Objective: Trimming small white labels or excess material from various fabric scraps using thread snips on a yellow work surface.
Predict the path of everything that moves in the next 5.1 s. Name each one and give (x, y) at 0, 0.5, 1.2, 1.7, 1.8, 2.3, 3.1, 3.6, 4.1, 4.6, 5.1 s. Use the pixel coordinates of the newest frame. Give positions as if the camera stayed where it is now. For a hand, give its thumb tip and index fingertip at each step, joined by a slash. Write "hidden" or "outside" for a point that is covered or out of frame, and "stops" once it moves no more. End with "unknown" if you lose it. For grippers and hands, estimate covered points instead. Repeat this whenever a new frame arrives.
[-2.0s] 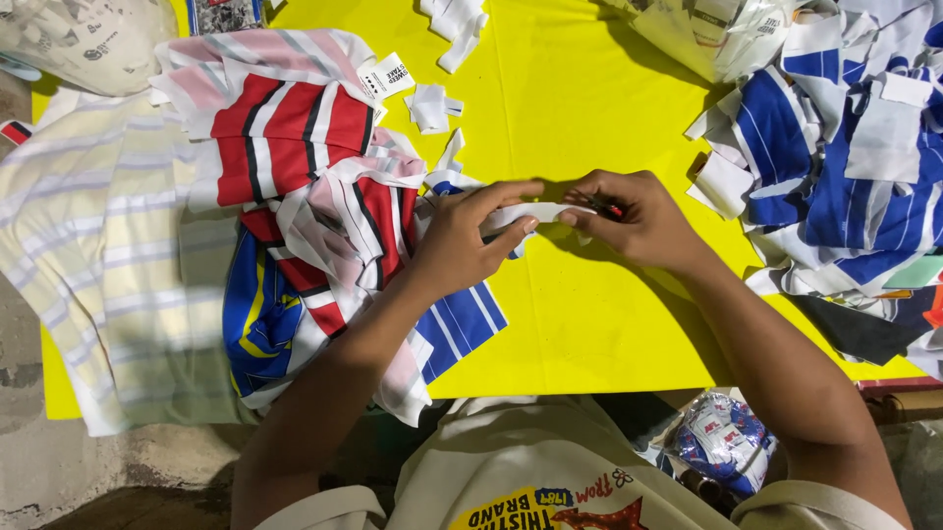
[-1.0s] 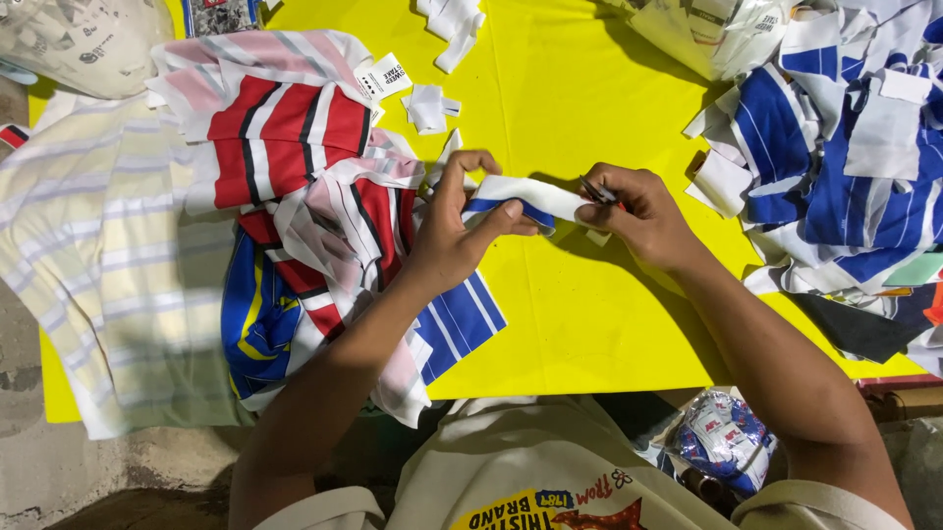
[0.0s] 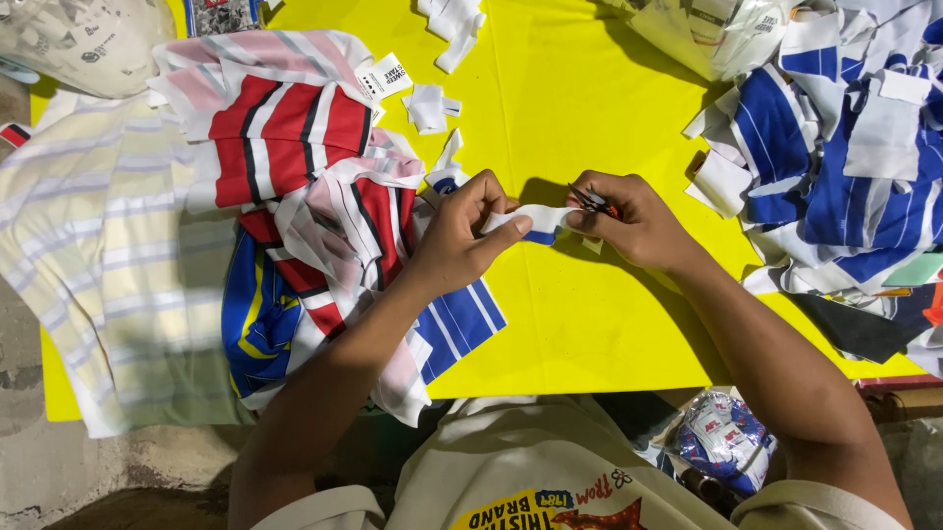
red and black thread snips: (595, 203) (596, 202) (600, 199) (588, 221) stops
left hand: (523, 224)/(499, 222) (525, 222)/(549, 214) (537, 226)/(546, 214) (534, 217)/(542, 196) (531, 215)/(542, 198) (529, 219)/(541, 201) (535, 227)/(547, 207) stops
right hand: (566, 214)/(572, 226) (565, 216)/(569, 224) (565, 198)/(567, 200) (566, 228)/(554, 223) (570, 227)/(552, 221) (566, 226)/(548, 213) (565, 220)/(554, 221) (562, 222)/(551, 223) (563, 219)/(548, 218) stops

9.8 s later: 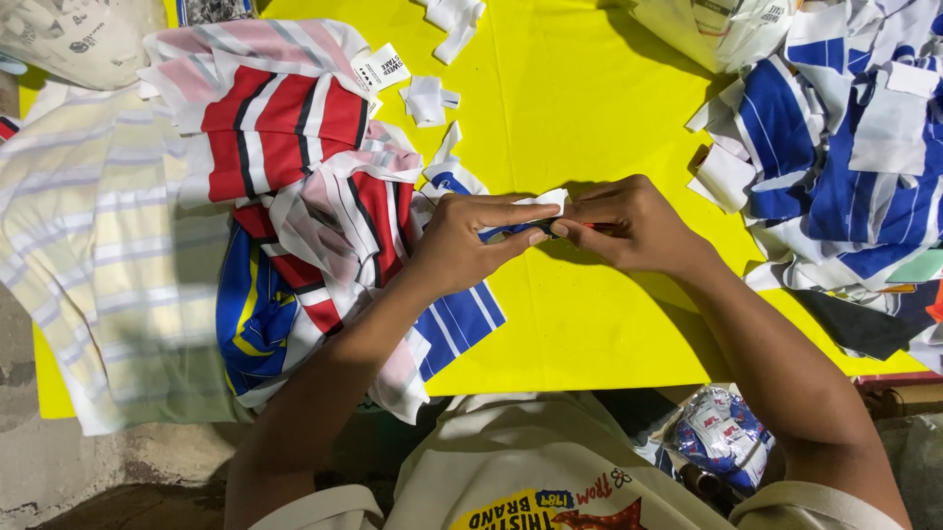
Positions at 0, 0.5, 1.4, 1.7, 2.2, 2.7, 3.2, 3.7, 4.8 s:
red and black thread snips: (579, 225) (579, 227) (578, 227) (574, 226) (596, 211) (597, 200) (595, 195) (596, 183) (609, 188)
left hand: (543, 232)/(561, 202) (542, 234)/(563, 203) (542, 234)/(565, 202) (540, 233)/(562, 200) (530, 230)/(560, 217) (529, 218)/(538, 196) (524, 216)/(515, 217) (516, 202)/(509, 190) (523, 206)/(541, 197)
right hand: (555, 222)/(542, 223) (552, 224)/(542, 229) (546, 225)/(548, 239) (557, 226)/(543, 225) (545, 221)/(532, 189) (563, 217)/(567, 205) (568, 209)/(569, 206) (572, 200)/(572, 202) (572, 188)/(566, 166)

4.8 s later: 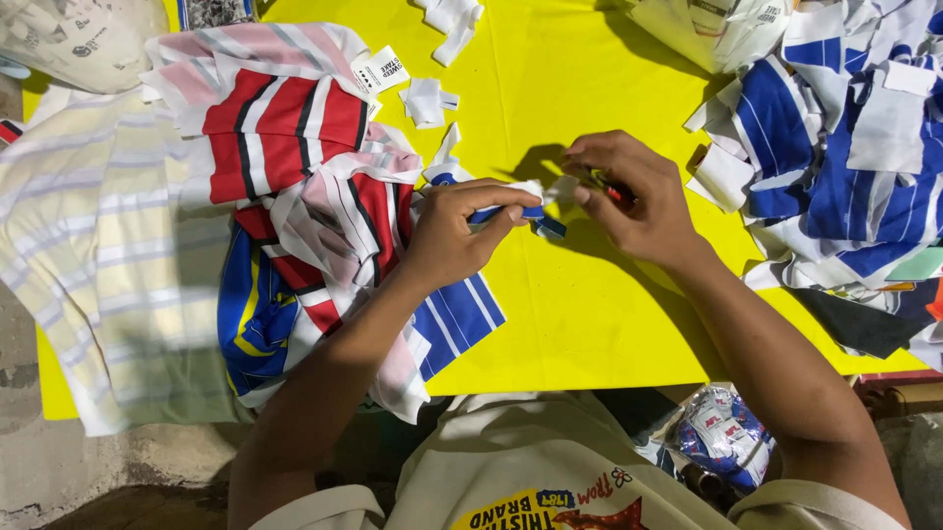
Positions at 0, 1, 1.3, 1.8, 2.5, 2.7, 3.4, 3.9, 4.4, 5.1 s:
red and black thread snips: (609, 187) (578, 211) stops
left hand: (523, 206)/(541, 197) (527, 204)/(534, 190) (528, 206)/(534, 189) (528, 208)/(536, 188) (532, 215)/(543, 193) stops
right hand: (571, 188)/(566, 166) (553, 217)/(538, 204) (554, 214)/(541, 201) stops

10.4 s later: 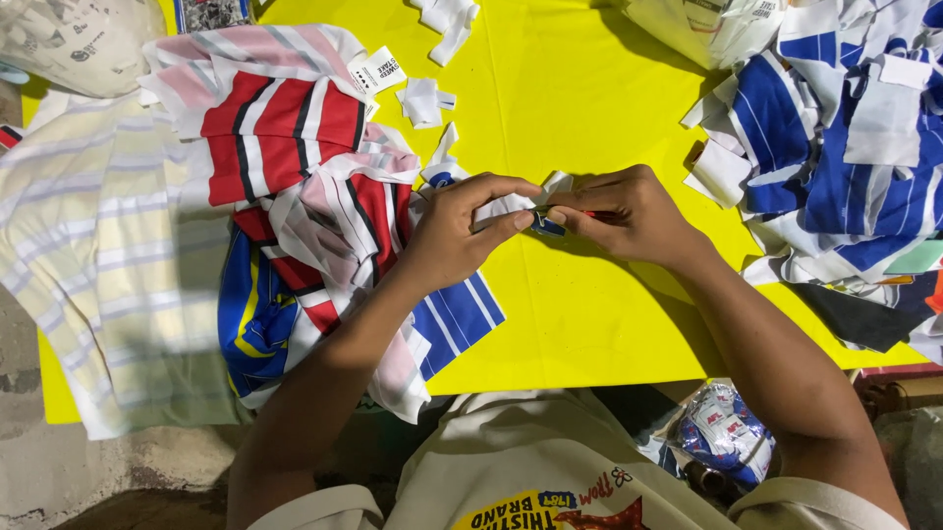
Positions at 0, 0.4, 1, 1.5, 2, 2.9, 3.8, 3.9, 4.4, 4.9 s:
red and black thread snips: (581, 213) (580, 213) (581, 214) (581, 212) (581, 213) (574, 213) (581, 205) (579, 202) (581, 196) (581, 189)
blue and white fabric strip: (516, 208) (516, 214) (516, 211) (514, 213) (513, 219) (522, 235) (520, 236) (523, 233) (527, 227) (526, 222)
left hand: (528, 215)/(539, 182) (519, 216)/(534, 198) (527, 218)/(528, 209) (524, 212)/(523, 201) (508, 216)/(527, 214) (544, 242)/(546, 208) (529, 232)/(527, 220) (530, 232)/(528, 224) (519, 223)/(508, 216) (527, 227)/(532, 216)
right hand: (553, 208)/(535, 201) (553, 208)/(537, 201) (553, 209)/(535, 202) (556, 208)/(538, 201) (555, 209)/(538, 199) (546, 235)/(539, 223) (552, 231)/(552, 226) (552, 227)/(550, 223) (555, 221)/(554, 217) (553, 207)/(551, 203)

